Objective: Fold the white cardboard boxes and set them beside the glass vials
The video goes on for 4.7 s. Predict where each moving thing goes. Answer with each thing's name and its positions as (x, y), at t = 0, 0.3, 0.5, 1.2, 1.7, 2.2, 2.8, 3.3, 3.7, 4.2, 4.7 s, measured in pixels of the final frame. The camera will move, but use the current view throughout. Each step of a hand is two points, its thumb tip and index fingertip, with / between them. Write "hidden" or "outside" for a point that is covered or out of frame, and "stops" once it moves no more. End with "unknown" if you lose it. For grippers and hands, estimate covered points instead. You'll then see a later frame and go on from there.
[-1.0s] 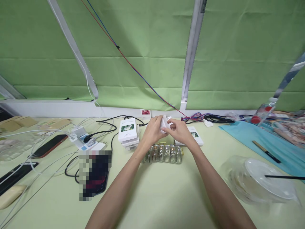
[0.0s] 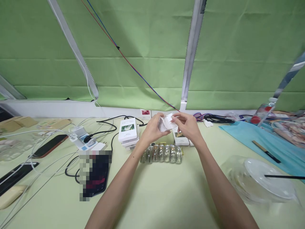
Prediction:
small white cardboard box: (167, 123) (168, 123) (167, 123) (166, 120) (166, 123) (166, 124) (181, 122) (179, 126) stops
left hand: (169, 132)/(165, 119) (170, 133)/(165, 119) (171, 134)/(165, 120) (170, 132)/(162, 118) (169, 123)/(161, 117) (169, 122)/(161, 115) (166, 119)/(159, 115) (166, 122)/(160, 119) (167, 123)/(161, 119) (168, 124)/(163, 122) (168, 124)/(164, 123)
right hand: (172, 118)/(171, 119) (174, 116)/(176, 114) (171, 119)/(174, 116) (172, 115)/(173, 116) (164, 135)/(167, 116) (163, 133)/(167, 115) (178, 130)/(184, 116) (179, 135)/(182, 121) (178, 130)/(184, 123) (178, 133)/(183, 126) (177, 133)/(182, 126)

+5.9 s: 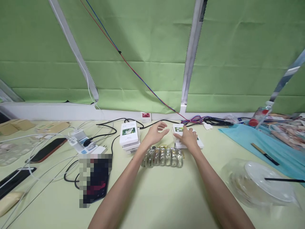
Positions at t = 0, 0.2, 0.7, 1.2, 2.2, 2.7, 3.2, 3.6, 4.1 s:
left hand: (169, 129)/(167, 128) (170, 127)/(168, 127) (164, 132)/(165, 132) (146, 149)/(148, 149) (153, 154)/(150, 150) (154, 159)/(150, 149) (147, 154)/(149, 149) (142, 148)/(145, 156) (142, 157)/(142, 160)
right hand: (176, 133)/(184, 128) (174, 130)/(180, 122) (164, 143)/(166, 137) (174, 146)/(175, 141) (181, 149)/(177, 148) (181, 149)/(177, 150) (181, 145)/(177, 145) (154, 143)/(153, 143) (149, 149)/(144, 148)

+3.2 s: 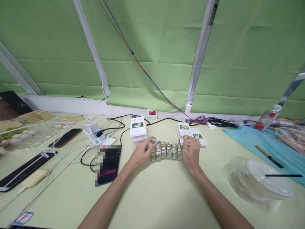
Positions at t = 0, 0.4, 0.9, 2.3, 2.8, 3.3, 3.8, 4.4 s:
left hand: (154, 144)/(156, 141) (150, 139)/(152, 147) (148, 148)/(149, 151) (148, 148)/(152, 144) (149, 152)/(153, 146) (154, 163)/(156, 146) (155, 163)/(155, 146) (158, 160)/(157, 147)
right hand: (186, 139)/(181, 138) (160, 136)/(159, 136) (154, 142)/(150, 141) (153, 134)/(154, 135) (152, 138)/(153, 140) stops

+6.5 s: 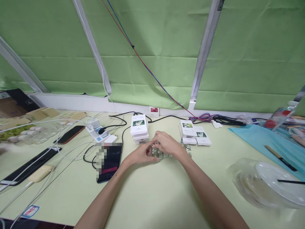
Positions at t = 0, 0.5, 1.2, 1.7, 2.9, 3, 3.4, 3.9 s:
right hand: (155, 146)/(151, 147) (155, 145)/(155, 148) (156, 145)/(155, 148) (156, 145)/(155, 148) (155, 146)/(155, 147) (155, 146)/(155, 147) (155, 147)/(155, 148) (157, 146)/(157, 144)

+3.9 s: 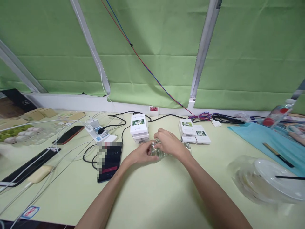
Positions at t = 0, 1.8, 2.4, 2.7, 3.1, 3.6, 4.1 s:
row of glass vials: (168, 150) (165, 149) (162, 148) stops
left hand: (158, 158)/(156, 149) (156, 166)/(154, 152) (151, 169)/(151, 151) (152, 168)/(152, 149) (152, 166)/(151, 149) (152, 164)/(150, 151) (155, 164)/(149, 154)
right hand: (157, 145)/(157, 143) (175, 151)/(181, 144) (172, 148)/(177, 141) (173, 149)/(175, 137) (172, 148)/(175, 137) (171, 147)/(173, 132) (172, 146)/(172, 129)

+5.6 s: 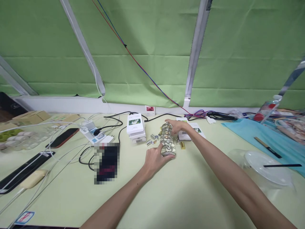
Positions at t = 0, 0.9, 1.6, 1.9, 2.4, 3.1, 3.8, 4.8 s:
left hand: (174, 155)/(164, 148) (169, 157)/(165, 154) (171, 160)/(165, 161) (171, 164)/(166, 165) (165, 151)/(165, 147) (165, 150)/(163, 142) (167, 152)/(165, 145) (169, 157)/(164, 154)

